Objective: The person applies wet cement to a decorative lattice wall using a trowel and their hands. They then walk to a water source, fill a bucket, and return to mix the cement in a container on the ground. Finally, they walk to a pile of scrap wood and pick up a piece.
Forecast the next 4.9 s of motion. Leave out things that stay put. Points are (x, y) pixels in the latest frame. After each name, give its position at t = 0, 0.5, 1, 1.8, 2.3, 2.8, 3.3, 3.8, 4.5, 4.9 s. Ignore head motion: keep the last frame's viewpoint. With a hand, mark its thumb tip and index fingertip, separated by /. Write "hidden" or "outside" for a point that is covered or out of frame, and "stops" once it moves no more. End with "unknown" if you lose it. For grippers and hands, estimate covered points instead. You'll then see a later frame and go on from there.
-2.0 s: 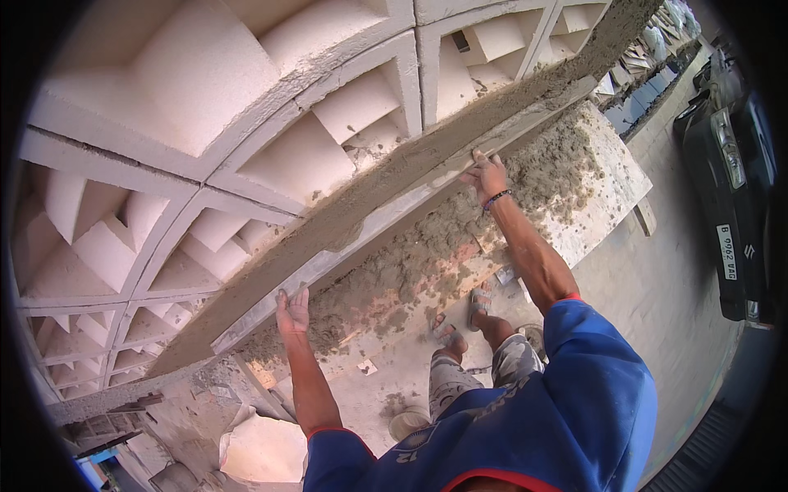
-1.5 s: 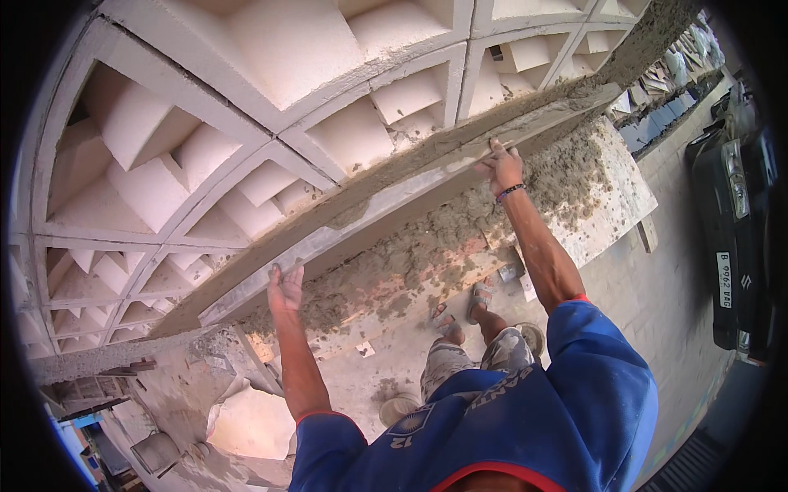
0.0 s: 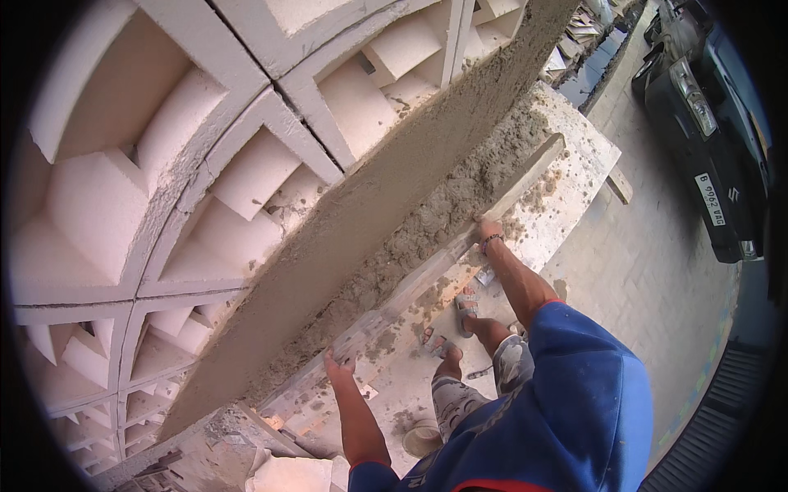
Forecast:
long grey screed board: (411, 288) (402, 224) (409, 207) (411, 174) (401, 174) (383, 191) (383, 208) (375, 200) (371, 207) (405, 173)
left hand: (327, 347)/(333, 345) (306, 315)/(304, 311) (323, 296)/(321, 293) (305, 290)/(305, 286) (292, 298)/(290, 293) (264, 339)/(264, 333) (278, 318)/(278, 312) (267, 327)/(265, 320) (252, 349)/(252, 343) (293, 295)/(290, 291)
right hand: (476, 215)/(484, 217) (457, 169)/(462, 166) (466, 147)/(471, 145) (491, 90)/(501, 91) (488, 77)/(505, 81) (458, 107)/(484, 105) (460, 132)/(474, 132) (463, 109)/(479, 111) (465, 118)/(480, 117) (489, 93)/(500, 97)

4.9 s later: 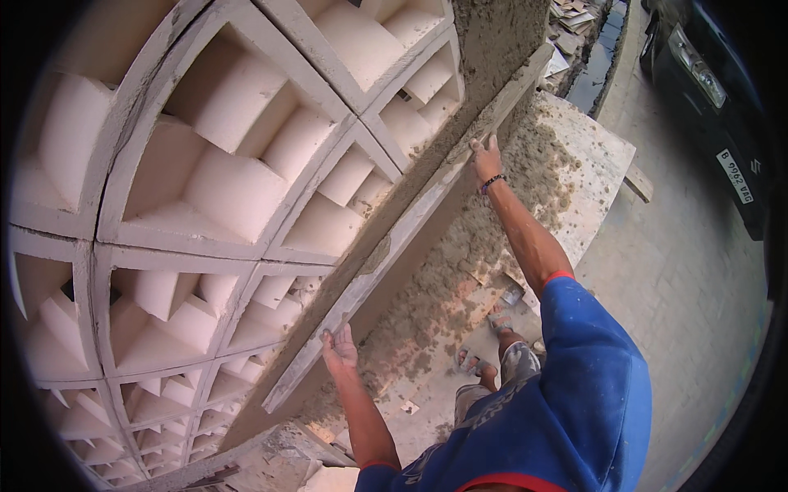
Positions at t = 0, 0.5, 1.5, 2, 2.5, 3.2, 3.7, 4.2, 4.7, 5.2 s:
long grey screed board: (404, 231) (399, 228) (403, 244) (385, 241) (353, 279) (354, 353) (410, 366) (426, 326) (450, 336) (409, 288)
left hand: (326, 332)/(325, 329) (314, 341)/(317, 333) (318, 342)/(321, 333) (312, 344)/(312, 340) (291, 367)/(293, 361) (286, 428)/(286, 423) (337, 422)/(336, 418) (369, 371)/(373, 367) (381, 399)/(383, 394) (320, 384)/(325, 374)
right hand: (473, 139)/(488, 136) (463, 133)/(485, 126) (468, 165)/(485, 159) (455, 143)/(479, 134) (431, 165)/(456, 152) (408, 288)/(419, 269) (480, 294)/(491, 280) (465, 254)/(487, 250) (499, 274)/(497, 272) (475, 206)/(483, 194)

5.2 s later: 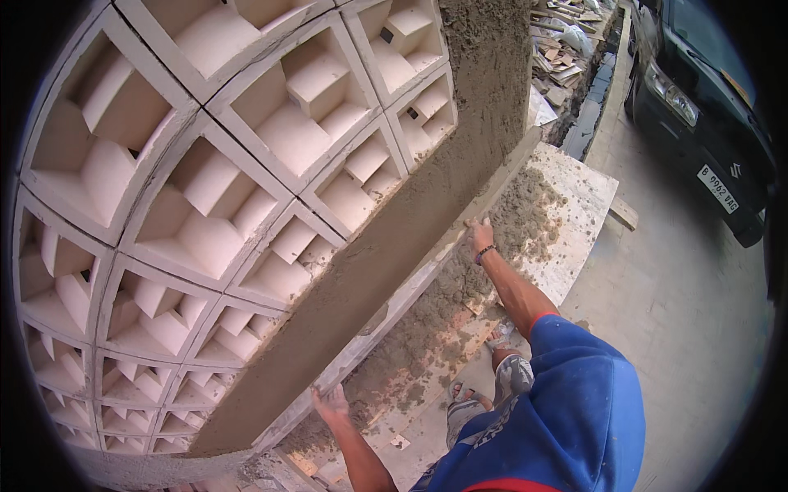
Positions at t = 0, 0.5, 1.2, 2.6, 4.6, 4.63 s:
long grey screed board: (408, 294) (415, 232) (427, 178) (420, 112) (431, 67) (431, 70)
left hand: (311, 390)/(317, 384) (324, 334)/(330, 330) (330, 302)/(337, 296) (318, 266)/(326, 259) (327, 216)/(337, 211) (327, 219)/(336, 214)
right hand: (467, 221)/(474, 214) (471, 166)/(480, 158) (488, 94)/(494, 89) (487, 22)/(505, 17) outside outside

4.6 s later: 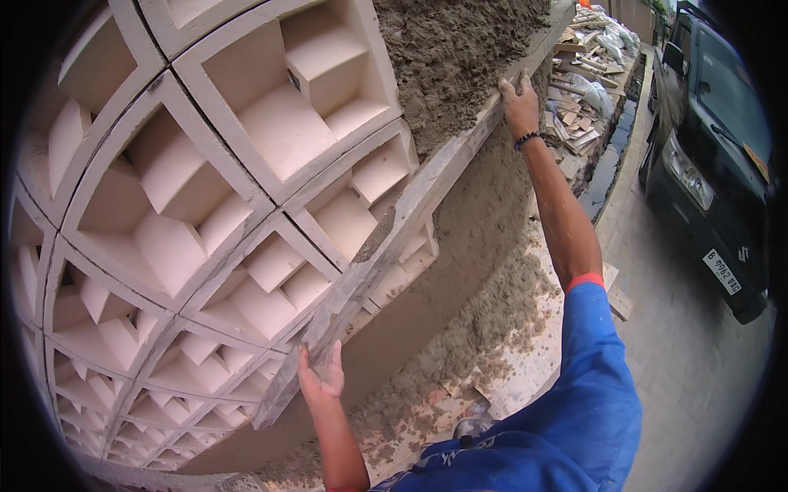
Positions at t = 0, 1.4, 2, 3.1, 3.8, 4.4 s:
long grey screed board: (408, 218) (406, 259) (409, 241) (397, 239) (373, 225) (371, 234)
left hand: (300, 348)/(311, 338) (295, 365)/(302, 360) (283, 363)/(291, 356) (270, 358)/(279, 352) (253, 352)/(263, 343) (247, 356)/(256, 345)
right hand: (502, 81)/(525, 72) (496, 160)/(517, 147) (499, 139)/(520, 127) (494, 128)/(518, 118) (496, 78)/(518, 70) (488, 87)/(512, 80)

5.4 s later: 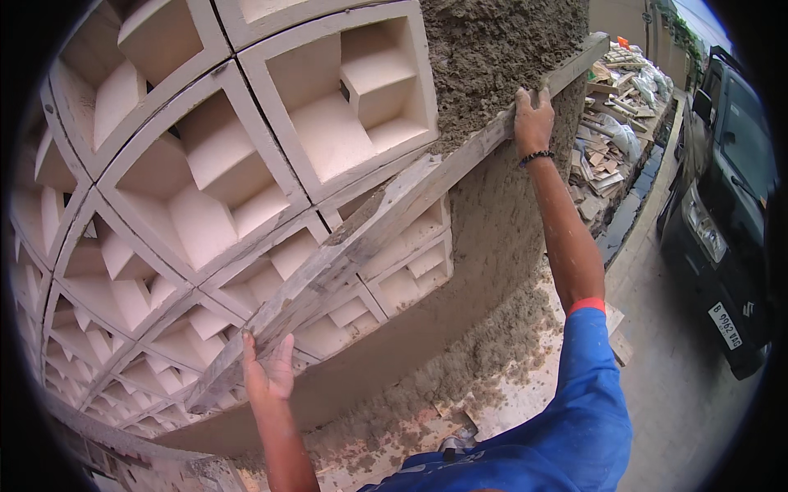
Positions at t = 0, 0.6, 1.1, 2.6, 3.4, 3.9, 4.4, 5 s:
long grey screed board: (387, 219) (384, 189) (382, 181) (343, 126) (403, 237) (405, 284) (405, 380) (416, 415)
left hand: (246, 332)/(257, 322) (242, 314)/(255, 301) (242, 316)/(256, 304) (222, 287)/(237, 265) (249, 338)/(263, 329) (265, 361)/(278, 359) (288, 419)/(293, 413) (324, 444)/(332, 441)
right hand: (523, 84)/(544, 83) (530, 47)/(555, 44) (523, 37)/(547, 33) outside (522, 137)/(545, 133) (501, 209)/(521, 205) (486, 329)/(503, 327) (487, 356)/(501, 359)

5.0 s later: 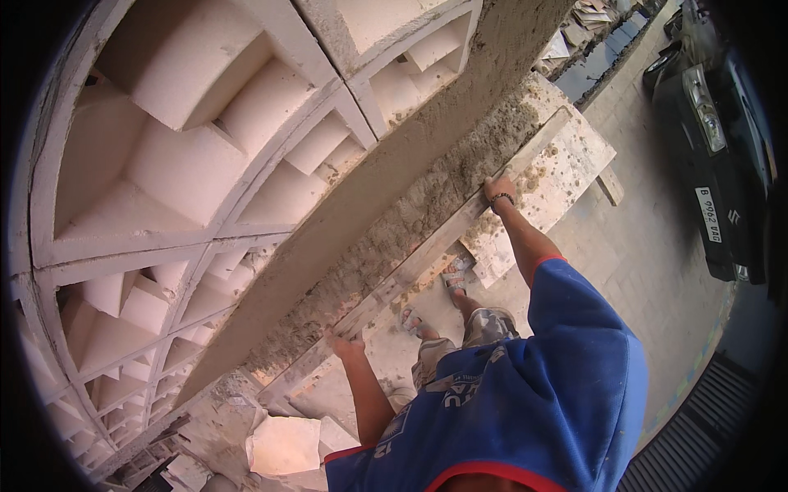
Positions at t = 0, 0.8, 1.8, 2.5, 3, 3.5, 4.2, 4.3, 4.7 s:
long grey screed board: (419, 262) (404, 309) (273, 445) (215, 447) (196, 428) (204, 425) (212, 440) (219, 442) (226, 426)
left hand: (325, 328)/(332, 319) (316, 402)/(315, 390) outside (213, 457)/(215, 449) (180, 435)/(187, 423) (178, 427)/(186, 417) (195, 434)/(193, 441) (197, 434)/(194, 440) (201, 419)/(197, 426)
right hand: (488, 179)/(503, 181) (477, 204)/(473, 209) (454, 278)/(454, 271) (467, 303)/(469, 291) (449, 303)/(449, 293) (424, 302)/(428, 293) (435, 295)/(437, 287) (446, 297)/(448, 295) (455, 297)/(454, 289)

